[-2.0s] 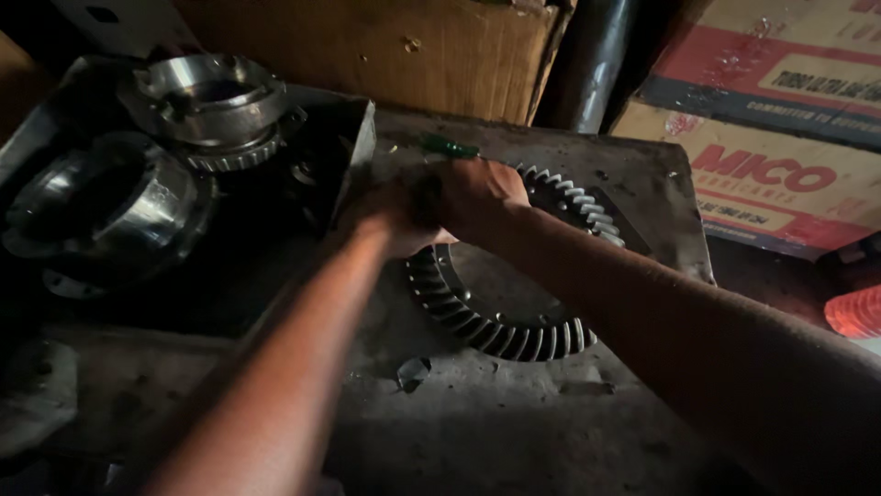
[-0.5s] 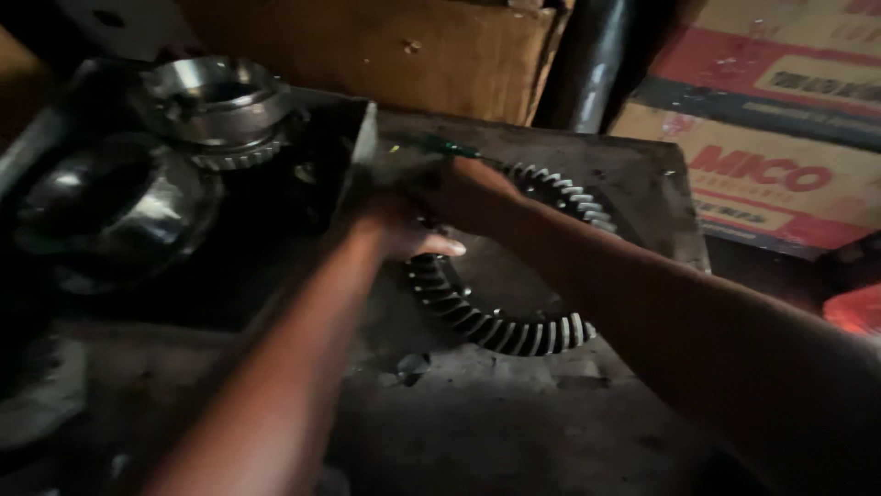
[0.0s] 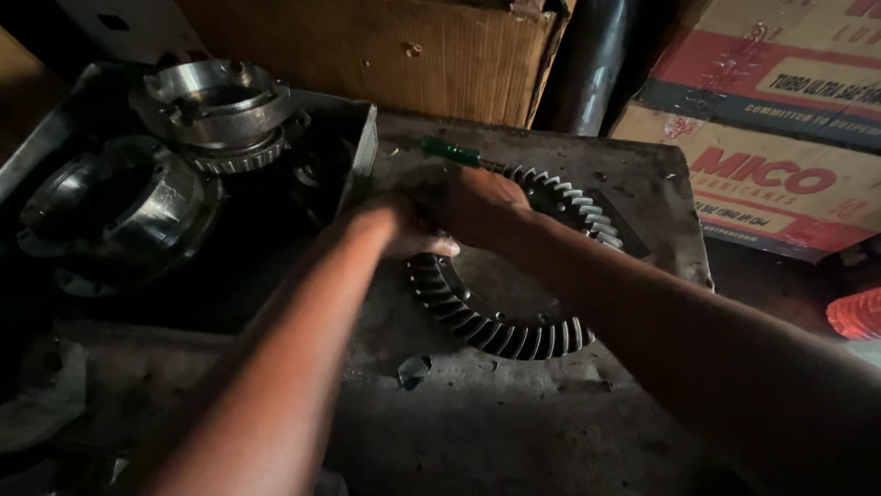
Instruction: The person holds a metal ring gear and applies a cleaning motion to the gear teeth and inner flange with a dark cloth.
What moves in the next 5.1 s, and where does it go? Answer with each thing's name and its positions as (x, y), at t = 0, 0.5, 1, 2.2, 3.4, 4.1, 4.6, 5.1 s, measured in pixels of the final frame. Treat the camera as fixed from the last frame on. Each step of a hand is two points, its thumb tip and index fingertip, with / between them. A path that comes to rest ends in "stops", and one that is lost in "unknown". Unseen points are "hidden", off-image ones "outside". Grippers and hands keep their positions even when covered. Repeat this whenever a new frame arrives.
dark cleaning cloth: (428, 204) (421, 206) (429, 220) (416, 236) (413, 265) (431, 249) (420, 259) (428, 256)
left hand: (451, 256)/(446, 218) (404, 145)/(372, 133) (445, 172)/(396, 168) (443, 175)/(390, 178) (450, 183)/(395, 181) (449, 197)/(404, 183) (429, 218)/(403, 209) (426, 214)/(404, 203)
right hand: (427, 198)/(433, 197) (413, 224)/(427, 199) (435, 227)/(454, 218) (412, 247)/(438, 238) (412, 278)/(426, 268) (433, 271)/(435, 238) (427, 278)/(431, 252) (431, 285)/(430, 270)

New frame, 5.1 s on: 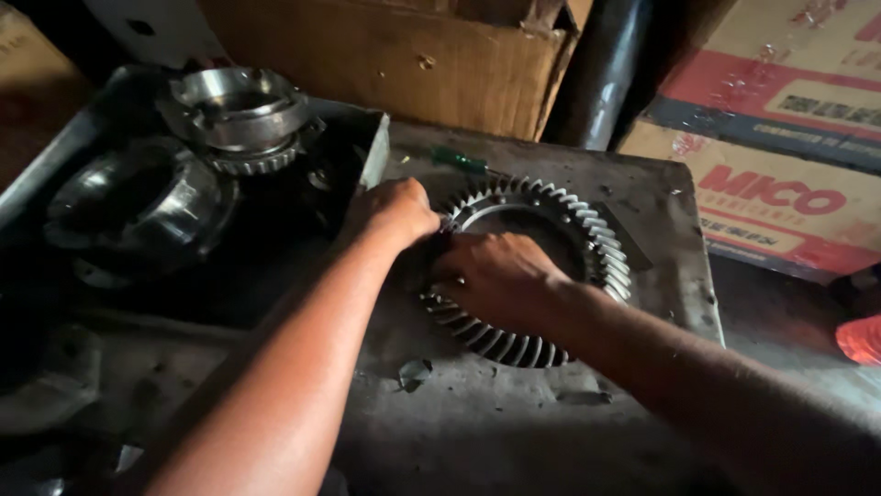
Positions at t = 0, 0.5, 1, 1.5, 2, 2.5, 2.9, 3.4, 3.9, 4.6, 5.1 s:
metal ring gear: (526, 271) (524, 266) (524, 268) (527, 264) (524, 267) (525, 267) (529, 267) (523, 247) (519, 232) (513, 227) (513, 227)
dark cleaning cloth: (435, 262) (440, 253) (423, 292) (434, 290) (437, 277) (436, 278) (450, 286) (479, 278) (496, 147) (469, 156) (462, 167)
left hand: (435, 221)/(413, 209) (444, 224)/(415, 213) (448, 222)/(423, 219) (446, 223)/(424, 223) (446, 224)/(422, 221) (445, 226)/(420, 224) (447, 223)/(420, 209) (448, 195)/(418, 180) (430, 164)/(432, 152) (471, 123)/(450, 106) (474, 148)/(444, 126)
right hand: (437, 290)/(437, 275) (454, 281)/(454, 272) (428, 324)/(426, 299) (435, 312)/(441, 290) (447, 311)/(456, 298) (440, 310)/(454, 281) (460, 332)/(471, 279) (465, 330)/(461, 271) (493, 152)/(494, 159) (472, 194)/(469, 175) (502, 195)/(490, 172)

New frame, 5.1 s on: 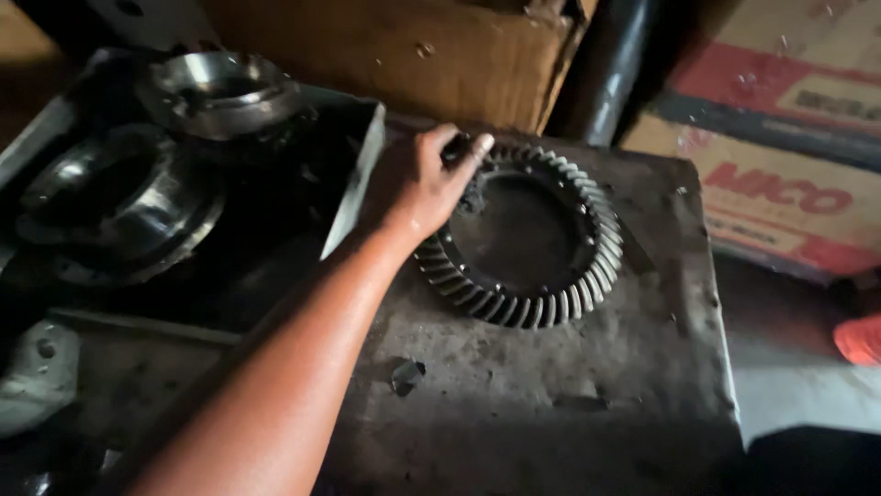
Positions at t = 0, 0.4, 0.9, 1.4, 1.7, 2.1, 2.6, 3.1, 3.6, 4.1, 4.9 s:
dark cleaning cloth: (469, 176) (471, 189) (479, 200) (452, 261) (447, 269) (446, 271) (447, 280) (448, 282) (451, 274) (445, 288) (452, 291)
left hand: (482, 157)/(451, 134) (487, 173)/(460, 147) (468, 134)/(473, 162) (449, 189)/(425, 186) (434, 209)/(423, 200) (435, 204)/(431, 198) (441, 207)/(426, 197) (438, 215)/(423, 198) (447, 223)/(427, 204) (456, 223)/(429, 201) (471, 222)/(440, 203)
right hand: (510, 207)/(498, 182) (541, 185)/(522, 158) (541, 161)/(522, 127) (450, 264)/(458, 232) (443, 294)/(444, 266) (444, 293)/(448, 270) (449, 306)/(451, 288) (446, 307)/(451, 291) (454, 291)/(462, 268) (449, 307)/(448, 274) (469, 309)/(460, 297)

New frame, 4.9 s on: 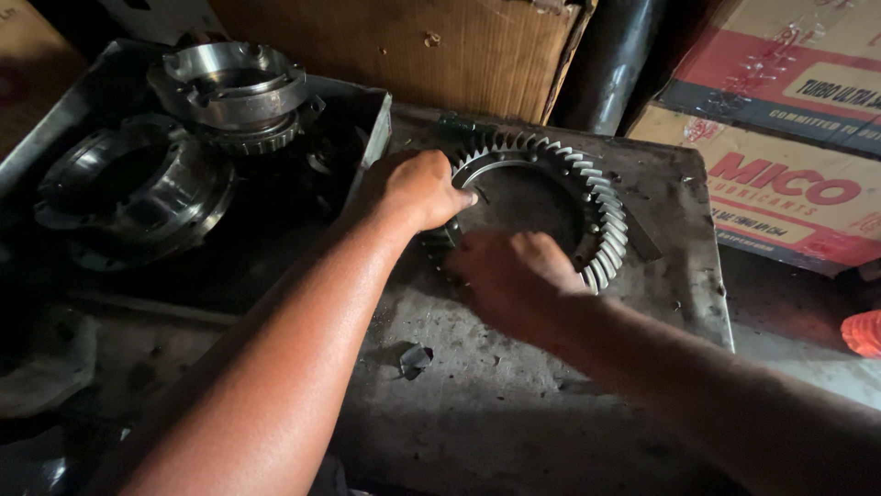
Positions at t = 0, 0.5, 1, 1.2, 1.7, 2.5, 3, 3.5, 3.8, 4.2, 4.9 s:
dark cleaning cloth: (454, 269) (447, 262) (444, 265) (444, 268) (449, 280) (458, 267) (449, 269) (478, 275) (485, 280) (518, 258) (473, 280)
right hand: (471, 286)/(462, 276) (476, 270)/(458, 256) (483, 281)/(478, 274) (464, 285)/(448, 272) (467, 298)/(463, 289) (443, 284)/(453, 276) (457, 295)/(447, 270) (492, 278)/(477, 262) (492, 297)/(474, 271) (507, 267)/(515, 250) (499, 292)/(489, 286)

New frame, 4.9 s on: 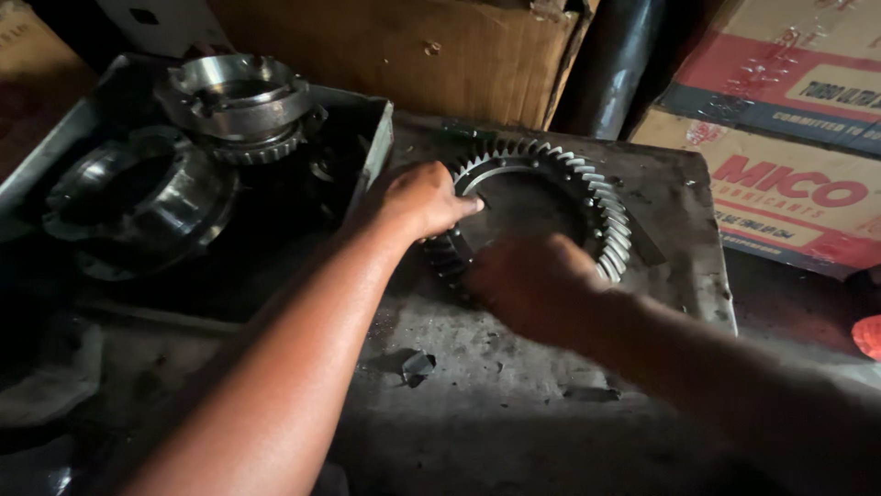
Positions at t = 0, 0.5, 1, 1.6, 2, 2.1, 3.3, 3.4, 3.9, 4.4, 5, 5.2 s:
dark cleaning cloth: (476, 287) (493, 285) (499, 279) (515, 240) (487, 284) (492, 280) (529, 291) (527, 291) (519, 285) (540, 287) (549, 274) (540, 254)
left hand: (479, 209)/(444, 206) (478, 212)/(444, 210) (479, 210)/(444, 208) (478, 209)/(453, 202) (480, 208)/(447, 198) (481, 209)/(448, 199) (515, 235)/(499, 234) (515, 234)/(499, 231) (516, 238)/(496, 234) (516, 234)/(494, 235) (513, 232)/(499, 219) (503, 218)/(491, 206)
right hand: (502, 298)/(493, 292) (487, 292)/(488, 281) (488, 298)/(504, 268) (496, 262)/(518, 234) (471, 304)/(484, 263) (475, 295)/(491, 258) (500, 303)/(506, 261) (500, 299)/(508, 258) (499, 303)/(516, 292) (538, 309)/(537, 271) (536, 274)/(535, 263) (534, 239)/(532, 232)

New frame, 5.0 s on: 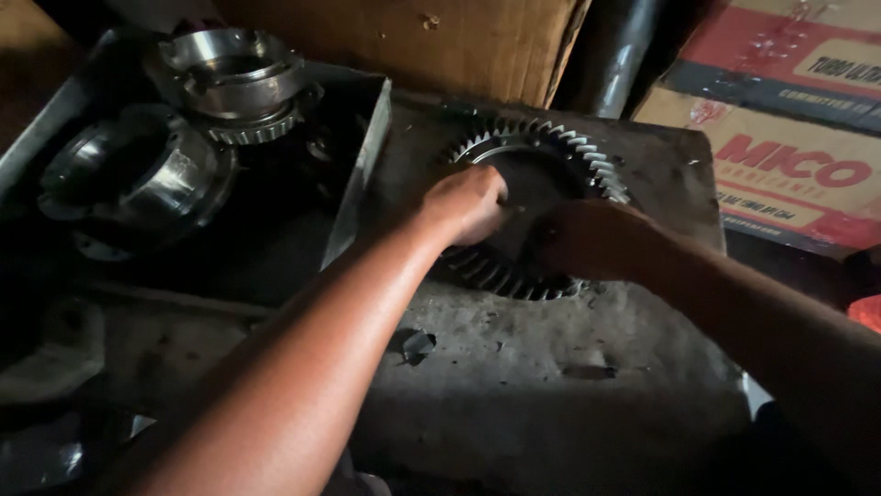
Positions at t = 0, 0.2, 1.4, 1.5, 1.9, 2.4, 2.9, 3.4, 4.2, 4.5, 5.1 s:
dark cleaning cloth: (548, 252) (539, 232) (508, 255) (539, 249) (508, 251) (595, 192) (569, 224) (494, 164) (479, 186) (549, 249) (543, 128)
left hand: (512, 210)/(498, 197) (501, 195)/(490, 184) (499, 182)/(475, 171) (502, 186)/(477, 175) (501, 186)/(473, 183) (472, 213)/(454, 177) (447, 198)/(442, 183) (454, 164)/(438, 143) (494, 139)/(434, 140) (488, 150)/(436, 144) (446, 185)/(437, 163)
right hand: (535, 252)/(534, 241) (533, 216)/(531, 209) (495, 263)/(502, 248) (516, 258)/(535, 252) (497, 265)/(501, 251) (589, 183)/(604, 169) (552, 243)/(552, 217) (488, 156)/(483, 161) (473, 206)/(469, 194) (502, 236)/(504, 219) (520, 143)/(519, 126)

